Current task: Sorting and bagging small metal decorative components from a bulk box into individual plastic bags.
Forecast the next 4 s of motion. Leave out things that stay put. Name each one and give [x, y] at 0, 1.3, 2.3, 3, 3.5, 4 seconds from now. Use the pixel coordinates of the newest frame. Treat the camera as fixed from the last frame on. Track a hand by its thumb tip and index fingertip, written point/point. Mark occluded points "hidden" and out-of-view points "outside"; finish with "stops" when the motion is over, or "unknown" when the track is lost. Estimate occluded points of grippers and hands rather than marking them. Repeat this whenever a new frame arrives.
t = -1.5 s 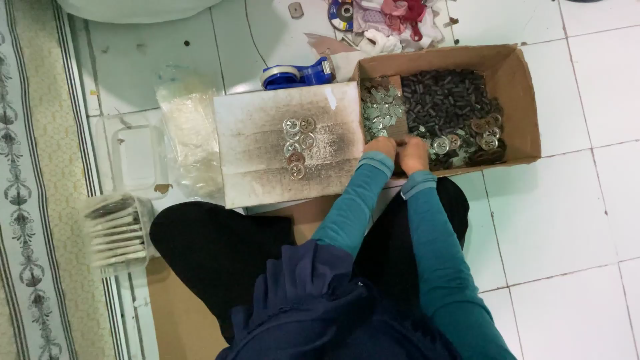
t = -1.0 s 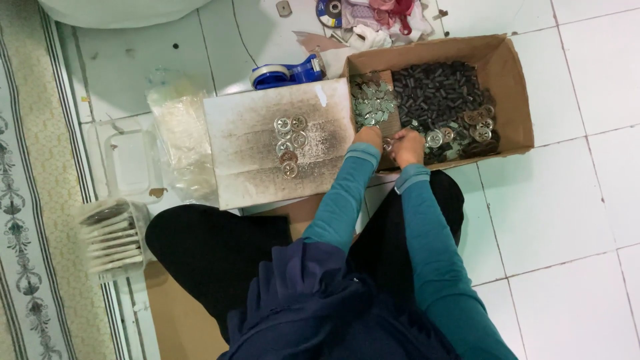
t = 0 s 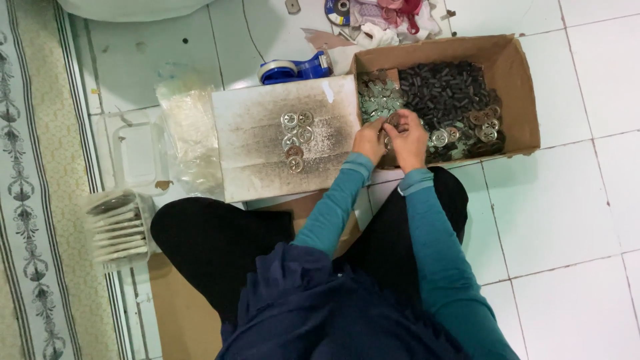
round bronze-tinted metal ornament: [393, 120] [306, 145] stops
round silver metal ornament: hidden hidden [384, 119] [309, 147] [311, 157] [311, 157]
left hand: [381, 134]/[384, 118] [390, 145]/[391, 142] [378, 129]/[378, 115] [319, 158]/[321, 145] [383, 142]/[380, 142] [384, 142]/[383, 143]
right hand: [383, 127]/[397, 112] [400, 137]/[399, 128] [379, 128]/[390, 110] [328, 147]/[333, 129] [393, 140]/[395, 126] [399, 134]/[396, 127]

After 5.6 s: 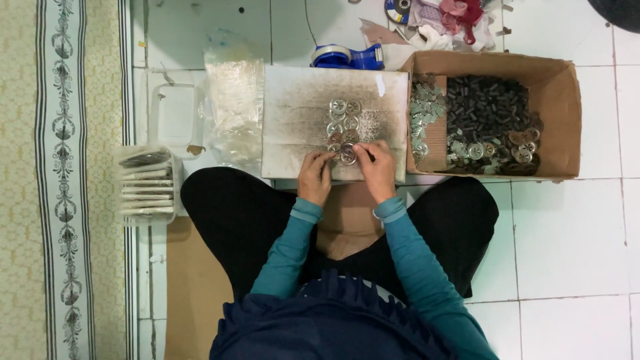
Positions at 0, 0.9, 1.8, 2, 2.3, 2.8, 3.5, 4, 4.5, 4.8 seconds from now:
clear plastic bag: hidden hidden hidden [251, 114] [250, 116] [282, 168] [309, 178] [306, 179] [310, 170] [318, 160]
left hand: [325, 163]/[335, 153] [289, 158]/[297, 148] [241, 142]/[229, 135] [237, 136]/[234, 136] [234, 128]/[232, 132] [243, 161]/[235, 164] [275, 163]/[271, 157] [347, 185]/[339, 165] [306, 167]/[309, 146] [310, 152]/[313, 125]
right hand: [355, 146]/[357, 146] [306, 150]/[306, 145] [250, 155]/[248, 152] [252, 155]/[250, 153] [254, 155]/[251, 154] [322, 132]/[309, 121] [362, 177]/[368, 146] [337, 193]/[345, 160] [356, 149]/[360, 134] [345, 122]/[350, 109]

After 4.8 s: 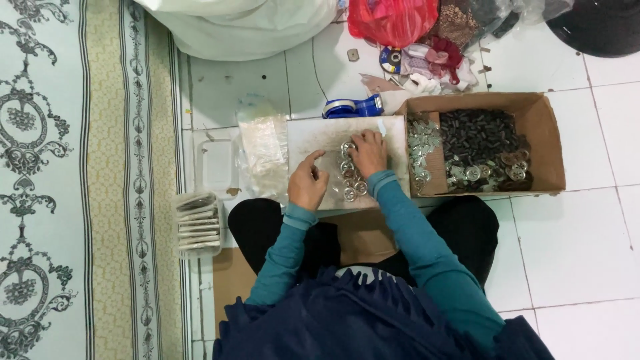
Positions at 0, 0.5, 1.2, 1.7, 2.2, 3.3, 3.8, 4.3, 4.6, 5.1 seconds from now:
clear plastic bag: [328, 182] [331, 177] [335, 171] [333, 165] [324, 172] [336, 169] [330, 173] [337, 170] [341, 171] [328, 167]
round silver metal ornament: [357, 145] [355, 146] [335, 156] hidden hidden hidden hidden hidden hidden hidden
round silver metal ornament: [360, 156] [360, 156] [360, 156] [360, 156] [360, 156] [360, 156] [360, 156] [382, 147] [356, 151] hidden
left hand: [321, 175]/[322, 153] [326, 162]/[327, 144] [328, 158]/[329, 140] [318, 154]/[333, 144] [304, 165]/[315, 142] [317, 163]/[329, 143] [312, 165]/[321, 142] [323, 163]/[332, 138] [330, 160]/[338, 139] [312, 164]/[320, 137]
right hand: [350, 149]/[353, 139] [352, 148]/[360, 145] [339, 163]/[341, 157] [356, 128]/[352, 121] [355, 152]/[356, 141] [364, 141]/[364, 134] [375, 151]/[362, 143] [386, 151]/[390, 144] [362, 155]/[366, 142] [371, 151]/[363, 142]

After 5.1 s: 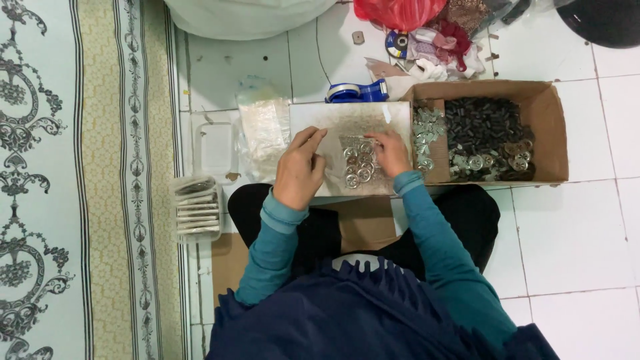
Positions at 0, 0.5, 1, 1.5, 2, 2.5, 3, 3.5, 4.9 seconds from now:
clear plastic bag: [332, 160] [341, 162] [347, 160] [331, 156] [336, 155] [343, 156] [334, 155] [333, 152] [339, 148]
round bronze-tinted metal ornament: [365, 159] [374, 149] [344, 145] hidden hidden hidden hidden hidden hidden
round silver metal ornament: [366, 168] [366, 168] [365, 166] [364, 164] [363, 162] [343, 139] hidden hidden hidden
left hand: [316, 157]/[325, 129] [329, 156]/[337, 134] [332, 149]/[341, 127] [311, 150]/[319, 120] [322, 150]/[329, 123] [330, 146]/[336, 120] [317, 150]/[322, 121] [319, 149]/[322, 120] [324, 142]/[330, 113]
right hand: [374, 144]/[367, 135] [379, 147]/[380, 141] [354, 140]/[357, 134] [351, 159]/[361, 154] [358, 157]/[365, 154] [353, 135]/[358, 131] [352, 157]/[349, 144] [356, 153]/[359, 149] [357, 179]/[362, 174]

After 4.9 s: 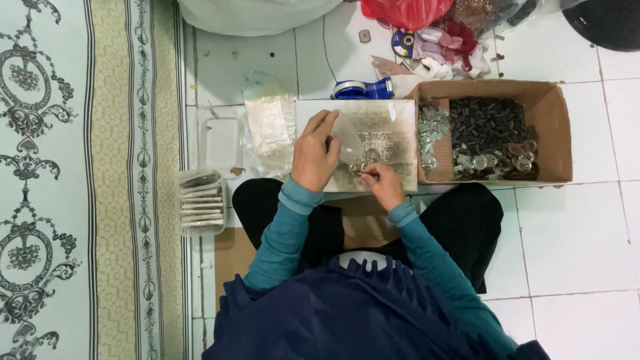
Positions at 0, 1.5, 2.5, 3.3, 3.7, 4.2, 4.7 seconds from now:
round silver metal ornament: [371, 171] [371, 171] [371, 169] [348, 127] hidden hidden hidden
right hand: [361, 177]/[366, 173] [374, 150]/[380, 147] [369, 174]/[381, 169] [360, 130]/[367, 126] [365, 165]/[377, 158] [374, 159]/[381, 155] [371, 125]/[375, 116]

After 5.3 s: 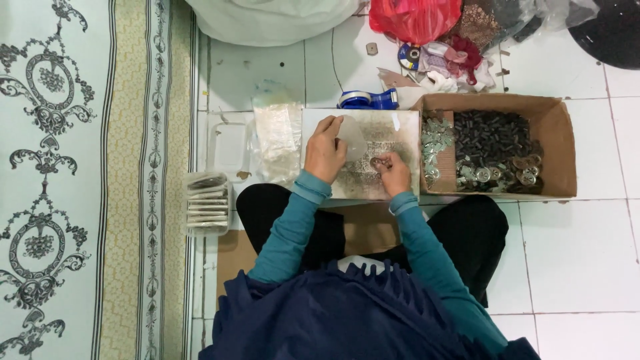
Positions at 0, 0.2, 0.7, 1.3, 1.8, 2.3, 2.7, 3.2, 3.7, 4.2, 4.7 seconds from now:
clear plastic bag: [352, 145] [352, 144] [347, 145] [343, 145] [351, 141] [357, 190] [364, 183] [367, 145] [370, 135] [373, 119] [362, 168]
left hand: [338, 140]/[341, 114] [337, 139]/[340, 113] [330, 135]/[332, 110] [314, 128]/[317, 111] [307, 142]/[312, 127] [339, 166]/[345, 156] [345, 174]/[348, 164] [333, 173]/[335, 166] [358, 167]/[345, 145] [367, 154]/[360, 148] [344, 161]/[351, 156]
right hand: [376, 164]/[380, 158] [383, 144]/[390, 138] [361, 153]/[362, 123] [360, 133]/[369, 151] [361, 139]/[359, 137] [360, 191]/[355, 182] [365, 181]/[360, 174] [374, 131]/[373, 133] [377, 143]/[375, 142] [384, 129]/[381, 128] [373, 180]/[369, 174]

